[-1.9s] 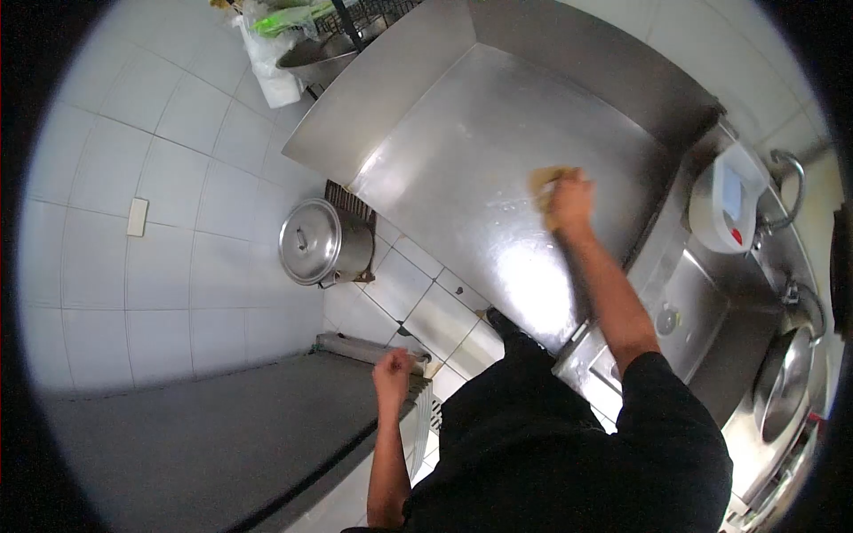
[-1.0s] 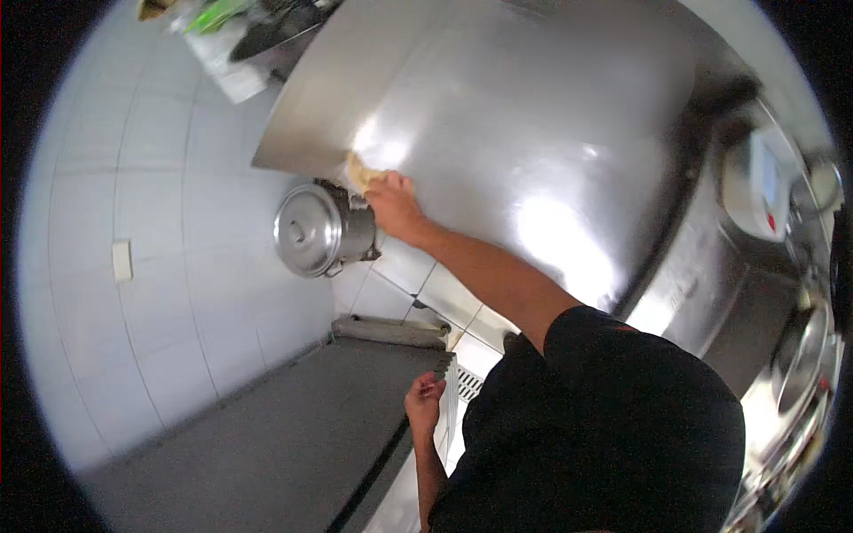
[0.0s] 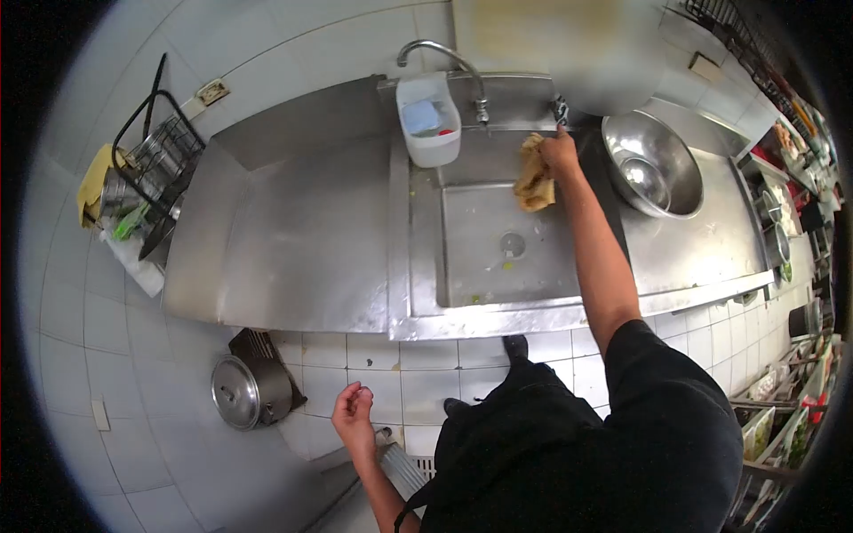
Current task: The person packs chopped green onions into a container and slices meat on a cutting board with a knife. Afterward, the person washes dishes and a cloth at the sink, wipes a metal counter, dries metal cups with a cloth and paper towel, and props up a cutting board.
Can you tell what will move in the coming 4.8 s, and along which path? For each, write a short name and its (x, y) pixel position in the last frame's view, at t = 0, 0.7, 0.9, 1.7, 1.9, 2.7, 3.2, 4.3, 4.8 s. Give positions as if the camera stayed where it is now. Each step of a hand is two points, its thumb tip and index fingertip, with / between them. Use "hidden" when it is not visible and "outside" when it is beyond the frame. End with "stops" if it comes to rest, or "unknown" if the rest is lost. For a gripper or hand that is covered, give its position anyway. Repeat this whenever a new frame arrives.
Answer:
tan cleaning cloth: (534, 176) (541, 181) (541, 207) (551, 192) (542, 187) (558, 203) (547, 192) (545, 194) (544, 164)
left hand: (368, 393)/(360, 385) (535, 183)/(547, 185) (536, 187)/(547, 193) (535, 164)/(546, 172) (526, 166)/(537, 174) (533, 175)/(545, 177) (523, 170)/(538, 177) (506, 178)/(528, 174) (553, 182)/(535, 170)
right hand: (543, 143)/(555, 128) (537, 191)/(539, 186) (534, 195)/(534, 195) (557, 171)/(554, 187) (542, 183)/(545, 191) (524, 184)/(529, 183) (549, 165)/(550, 163) (543, 179)/(544, 179) (551, 161)/(550, 152)

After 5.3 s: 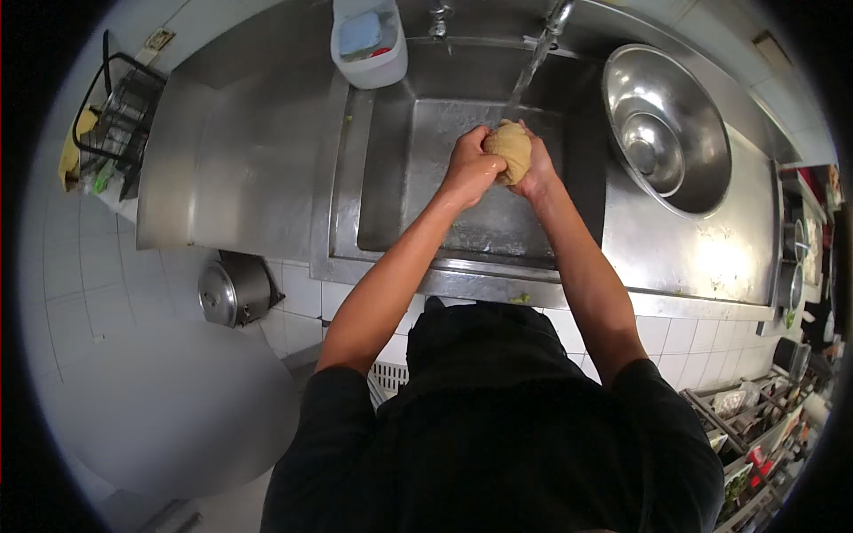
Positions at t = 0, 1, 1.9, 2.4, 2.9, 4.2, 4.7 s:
tan cleaning cloth: (508, 151) (458, 140) (496, 164) (402, 156) (415, 172) (415, 227) (522, 220)
left hand: (501, 164)/(505, 138) (471, 143)/(485, 129) (507, 175)/(503, 151) (442, 131)/(452, 135) (447, 144)/(452, 149) (420, 181)/(412, 182) (552, 220)/(537, 195)
right hand: (519, 122)/(492, 125) (434, 149)/(440, 135) (485, 117)/(476, 109) (408, 141)/(413, 142) (426, 196)/(419, 183) (546, 34)/(554, 37) (568, 235)/(542, 223)

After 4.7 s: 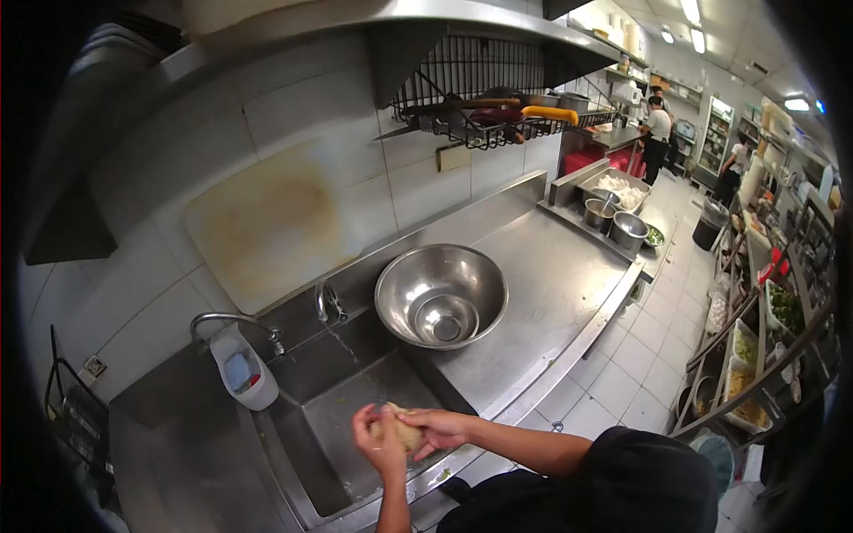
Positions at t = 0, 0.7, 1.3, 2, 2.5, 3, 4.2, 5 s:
tan cleaning cloth: (399, 430) (579, 201) (562, 90) (506, 92) (506, 92) (506, 92) (506, 92) hidden
small steel cup: (573, 104) (573, 104) hidden hidden (573, 82) (602, 174) (662, 348) (709, 270)
left hand: (384, 414)/(368, 408) outside outside unknown
right hand: (401, 414)/(392, 421) (618, 202)/(619, 186) (605, 90)/(607, 81) unknown

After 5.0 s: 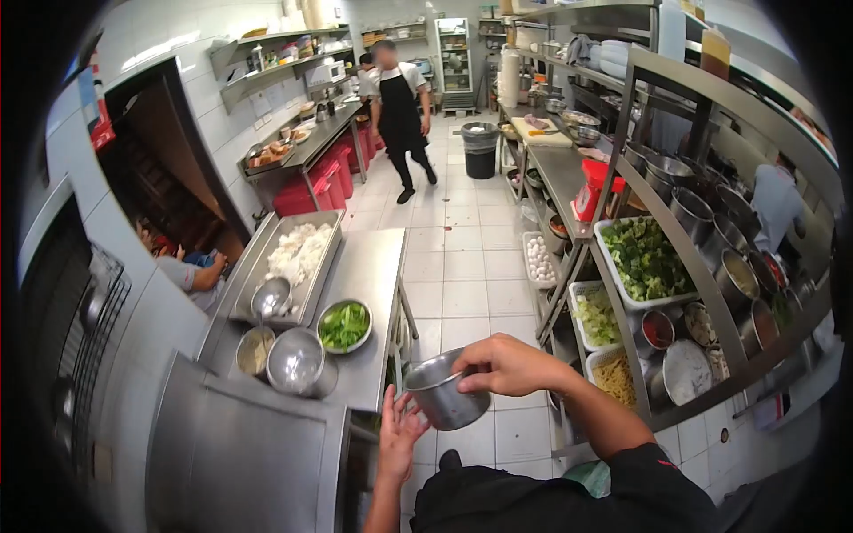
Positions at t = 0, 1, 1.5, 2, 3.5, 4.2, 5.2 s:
small steel cup: (448, 389) (498, 182) (504, 130) (544, 136) (524, 103) (532, 100) (524, 111)
gray towel: (580, 49) (580, 49) (580, 49) (580, 49) (600, 58) (530, 73) (518, 138)
left hand: (415, 415)/(402, 385) (479, 211)/(466, 195) (445, 115)/(438, 102) (455, 47)/(449, 34) (518, 104)/(519, 107) (528, 100)/(531, 103) (519, 118)/(519, 116)
right hand: (466, 391)/(459, 377) (501, 183)/(499, 182) (508, 131)/(509, 131) (545, 135)/(547, 136) (591, 40)/(602, 39) (528, 54)/(534, 49) (515, 119)/(519, 121)

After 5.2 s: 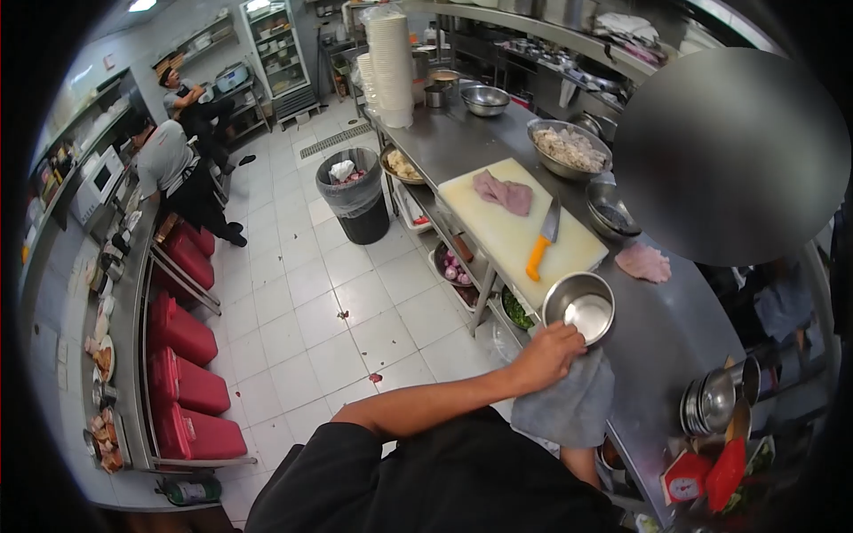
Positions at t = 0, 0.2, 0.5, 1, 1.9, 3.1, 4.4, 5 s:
small steel cup: (578, 309) (576, 331) (620, 401) (542, 473) outside outside (635, 431) (632, 523)
gray towel: (566, 400) (587, 408) (581, 447) (509, 512) outside outside (554, 487) (556, 492)
left hand: (573, 356)/(577, 352) (552, 370)/(559, 369) (573, 434)/(610, 430) (504, 475)/(567, 457) outside outside/(580, 517) (642, 422)/(643, 415) (638, 517)/(650, 528)
right hand: (564, 368)/(572, 356) (575, 385)/(585, 377) (588, 448)/(607, 432) (535, 490)/(555, 483) outside outside/(532, 524) (538, 516)/(575, 506) (611, 513)/(619, 500)

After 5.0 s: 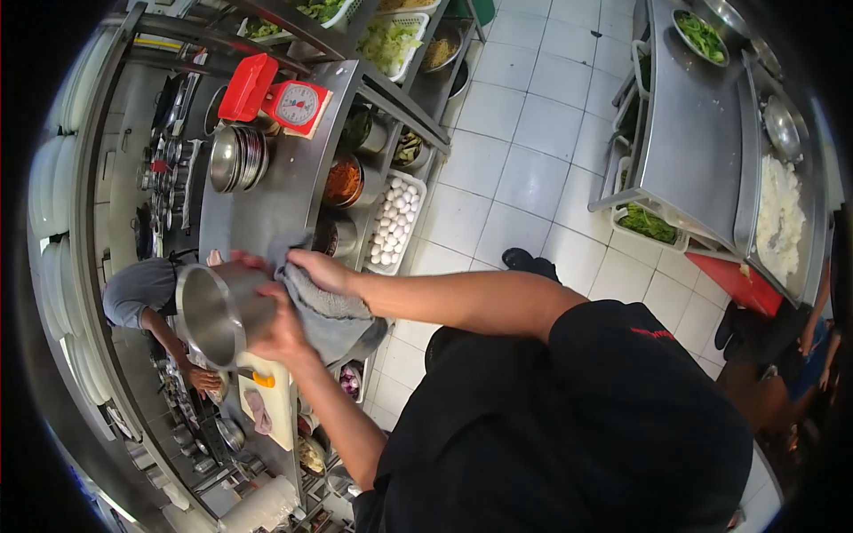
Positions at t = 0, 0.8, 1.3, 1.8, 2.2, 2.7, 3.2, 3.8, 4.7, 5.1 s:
small steel cup: (227, 312) (359, 373) (327, 381) (323, 283) (337, 280) (194, 363) (207, 427) (223, 417) (212, 390) (210, 300)
gray towel: (327, 313) (325, 324) (329, 318) (342, 301) (324, 327) (266, 378) (270, 420) (267, 454) (275, 466) (135, 491)
left hand: (215, 327)/(225, 263) (338, 371)/(348, 342) (313, 374)/(319, 344) (377, 323)/(347, 299) (334, 337)/(318, 318) (253, 400)/(252, 350) (259, 431)/(257, 408) (274, 459)/(267, 450) (271, 466)/(265, 460) (145, 494)/(135, 498)
right hand: (288, 257)/(272, 270) (302, 321)/(313, 301) (361, 387)/(351, 385) (339, 291)/(343, 281) (341, 285)/(340, 267) (195, 375)/(196, 348) (212, 436)/(205, 414) (237, 418)/(219, 409) (223, 395)/(207, 380) (226, 313)/(213, 291)

